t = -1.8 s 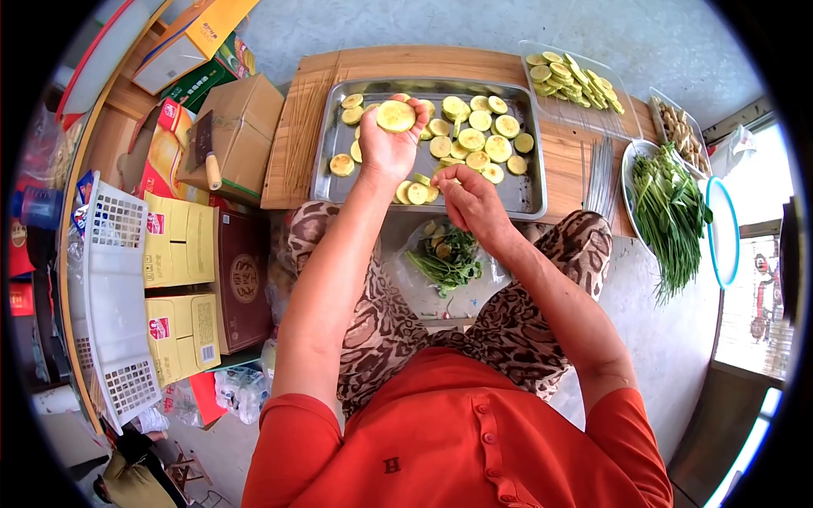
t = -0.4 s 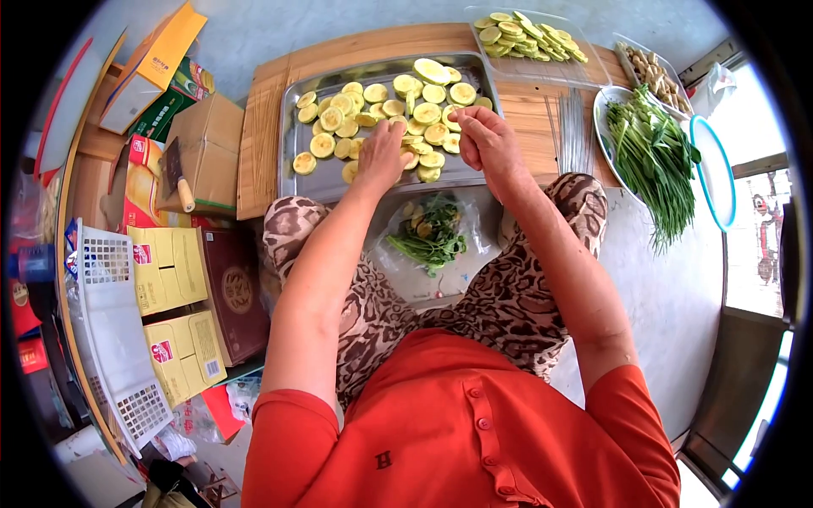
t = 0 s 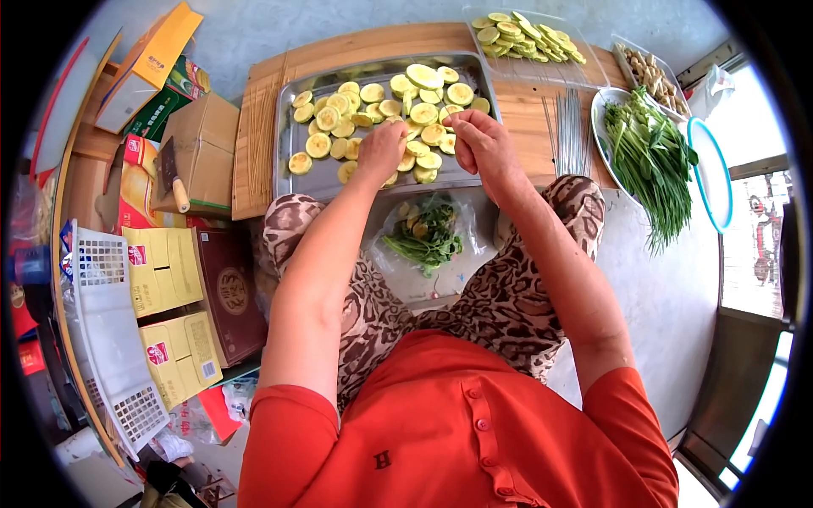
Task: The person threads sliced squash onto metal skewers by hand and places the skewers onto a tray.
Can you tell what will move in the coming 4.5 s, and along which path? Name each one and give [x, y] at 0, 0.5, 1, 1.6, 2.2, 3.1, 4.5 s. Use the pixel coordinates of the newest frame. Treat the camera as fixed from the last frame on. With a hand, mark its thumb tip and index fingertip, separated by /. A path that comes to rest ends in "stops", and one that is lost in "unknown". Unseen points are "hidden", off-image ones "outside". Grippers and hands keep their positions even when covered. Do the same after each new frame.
thin metal skewer: [436, 98] [407, 108] [376, 130] [375, 130] [375, 132] [373, 133] [364, 135]
large round squash slice: [424, 76] [396, 88] [365, 119] [365, 120] [365, 121] [358, 115] [353, 122]
small round squash slice: [395, 122] [352, 93] [329, 92] [328, 92] [326, 91] [339, 94] [331, 102]
left hand: [404, 141]/[404, 131] [343, 89]/[355, 88] [306, 92]/[331, 81] [305, 92]/[330, 80] [305, 89]/[330, 80] [320, 90]/[345, 81] [315, 100]/[338, 89]
right hand: [457, 119]/[448, 126] [441, 133]/[434, 143] [419, 161]/[412, 169] [418, 162]/[411, 170] [418, 163]/[411, 171] [404, 159]/[401, 166] [395, 166]/[393, 167]

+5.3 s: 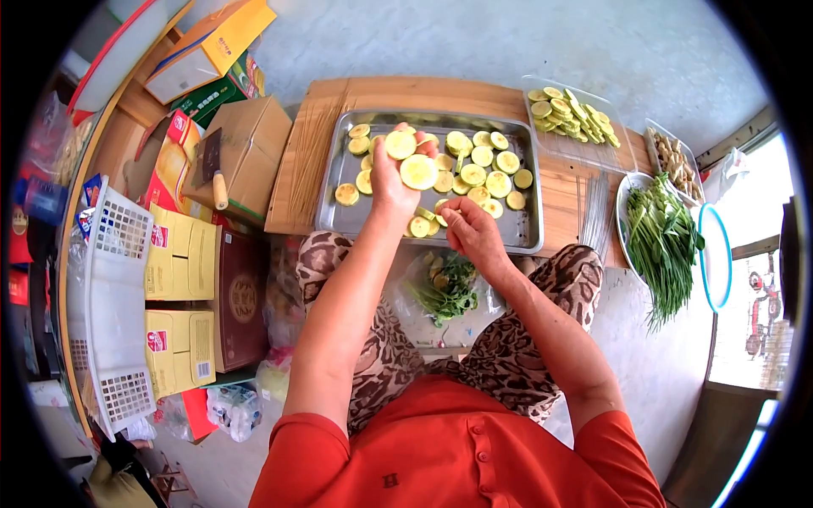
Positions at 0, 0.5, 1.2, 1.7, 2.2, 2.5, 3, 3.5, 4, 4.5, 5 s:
thin metal skewer: [424, 182] [423, 183] [584, 126] [598, 128] hidden hidden hidden hidden hidden hidden hidden
large round squash slice: [418, 171] [407, 156] [580, 101] [595, 112] hidden hidden hidden hidden hidden hidden hidden
small round squash slice: [400, 145] [377, 135] [573, 84] [590, 100] hidden hidden hidden hidden hidden hidden hidden
thin metal skewer: hidden hidden hidden hidden hidden hidden [601, 216] [608, 216] [556, 118] [490, 143] [463, 154]
left hand: [377, 137]/[406, 126] [362, 125]/[382, 128] [386, 134]/[397, 136] [419, 130]/[429, 137] [409, 136]/[419, 137] [399, 134]/[411, 139] [401, 129]/[415, 141] [388, 135]/[401, 145] [370, 149]/[371, 138] [364, 141]/[364, 138] [352, 141]/[352, 135]
right hand: [446, 211]/[442, 215] [455, 222]/[447, 229] [593, 150]/[586, 151] [603, 135]/[599, 136] [620, 202]/[616, 204] [600, 237]/[602, 241] [601, 238]/[600, 239] [610, 238]/[609, 242] [547, 155]/[544, 154] [492, 178]/[488, 182] [482, 186]/[477, 190]

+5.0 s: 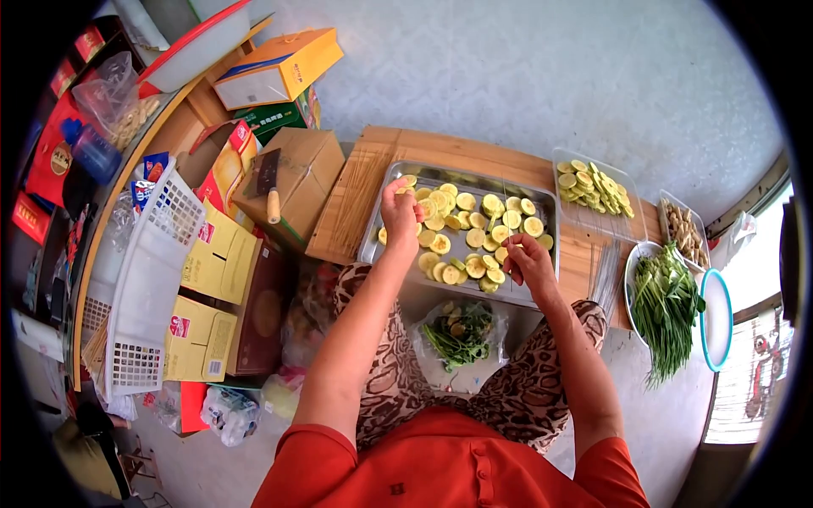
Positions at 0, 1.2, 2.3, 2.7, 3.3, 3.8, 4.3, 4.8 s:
thin metal skewer: [499, 215] [532, 214] [494, 217] [453, 223] [447, 230] stops
large round squash slice: hidden hidden [424, 185] [396, 185] [401, 185] [403, 185] [405, 185] [411, 187]
left hand: [410, 190]/[409, 184] [421, 195]/[421, 190] [429, 188]/[424, 183] [378, 173]/[408, 178] [380, 176]/[411, 177] [383, 177]/[414, 178] [386, 176]/[417, 177] [396, 176]/[426, 180]
right hand: [512, 243]/[507, 247] [534, 242]/[528, 241] [505, 252]/[498, 256] [487, 266]/[478, 272] [482, 275]/[472, 279] stops

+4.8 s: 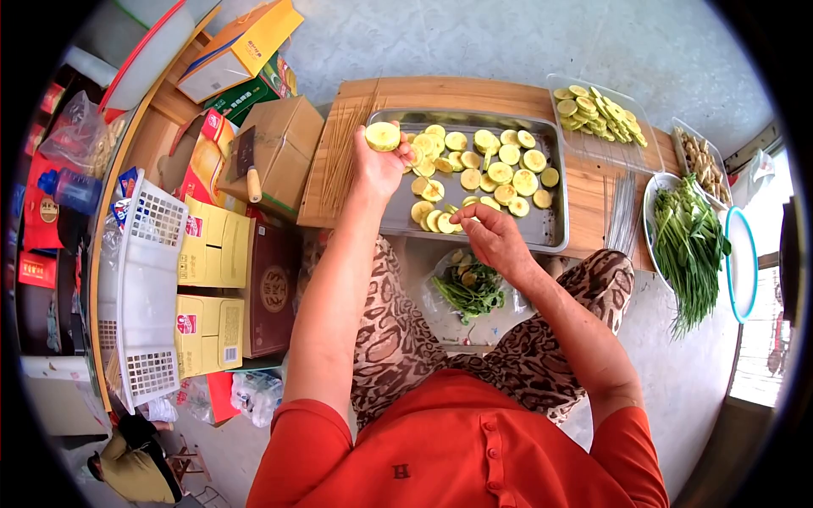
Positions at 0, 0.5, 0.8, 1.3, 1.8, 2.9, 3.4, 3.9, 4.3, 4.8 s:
thin metal skewer: [420, 177] [427, 175] [430, 174] [457, 165] [505, 153] hidden [509, 159] [474, 162] [469, 163] [435, 175]
large round squash slice: [382, 136] [396, 135] [401, 134] [438, 139] [496, 130] hidden [502, 136] [464, 148] [457, 140] [429, 170]
small round squash slice: hidden hidden hidden hidden hidden hidden [478, 202] [435, 139] [429, 140] [392, 130]
left hand: [364, 128]/[397, 125] [378, 126]/[410, 126] [387, 123]/[418, 127] [408, 123]/[451, 133] [451, 181]/[446, 181] [452, 198]/[447, 186] [479, 211]/[480, 188] [423, 130]/[447, 131] [413, 127]/[444, 128] [371, 127]/[404, 118]
right hand: [465, 223]/[456, 228] [458, 213]/[451, 218] [457, 206]/[451, 211] [476, 187]/[465, 191] [522, 179]/[510, 183] unknown

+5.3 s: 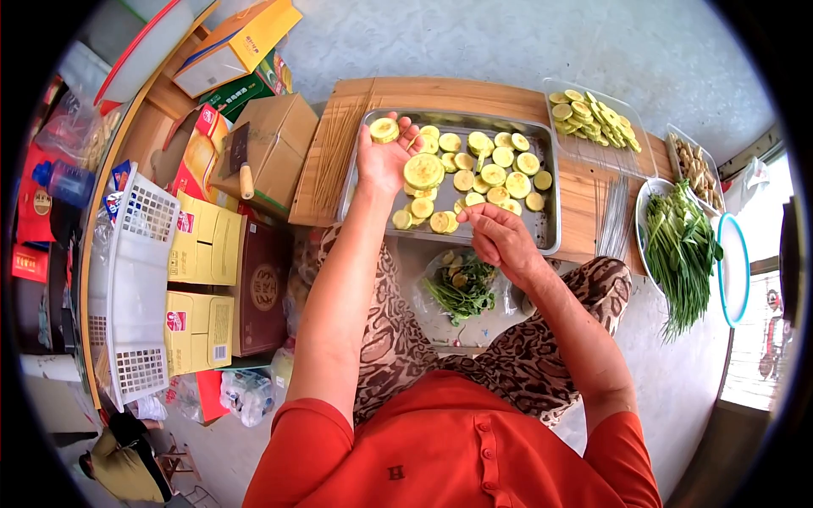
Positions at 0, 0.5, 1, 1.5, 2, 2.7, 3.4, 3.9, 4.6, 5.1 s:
small round squash slice: [384, 130] [387, 129] [411, 134] [377, 128] [384, 129] [383, 129] [389, 131] [379, 130] [385, 130] [405, 133]
left hand: [363, 126]/[394, 117] [370, 122]/[398, 116] [394, 125]/[422, 122] [361, 125]/[389, 116] [363, 125]/[392, 118] [365, 124]/[390, 117] [374, 123]/[397, 118] [362, 127]/[385, 118] [369, 125]/[393, 119] [390, 124]/[415, 120]

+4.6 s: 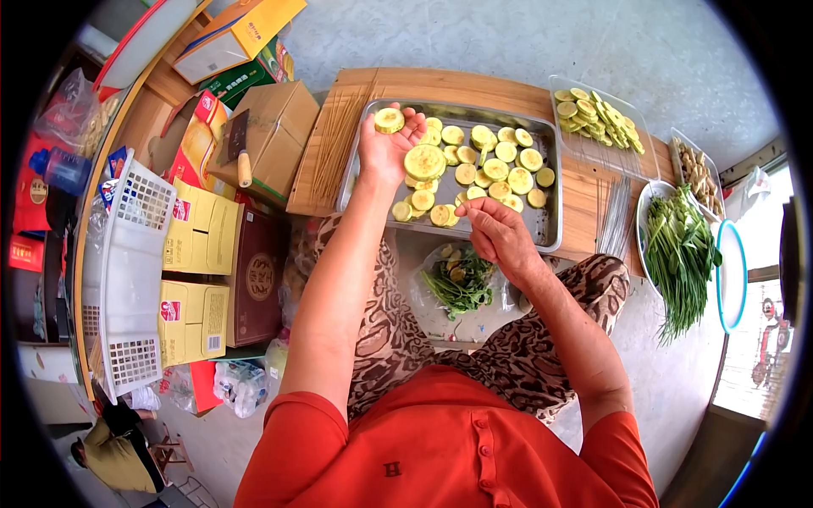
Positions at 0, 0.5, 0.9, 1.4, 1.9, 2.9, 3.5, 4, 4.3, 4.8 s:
small round squash slice: [389, 119] [409, 124] [404, 124] [393, 120] [372, 121] [384, 125] [400, 127] [408, 130] [420, 135] [417, 132]
left hand: [372, 114]/[397, 109] [394, 114]/[420, 111] [388, 115]/[414, 110] [368, 113]/[404, 110] [347, 115]/[388, 109] [359, 116]/[399, 117] [379, 115]/[415, 121] [391, 118]/[425, 125] [401, 118]/[435, 129] [377, 116]/[430, 115]

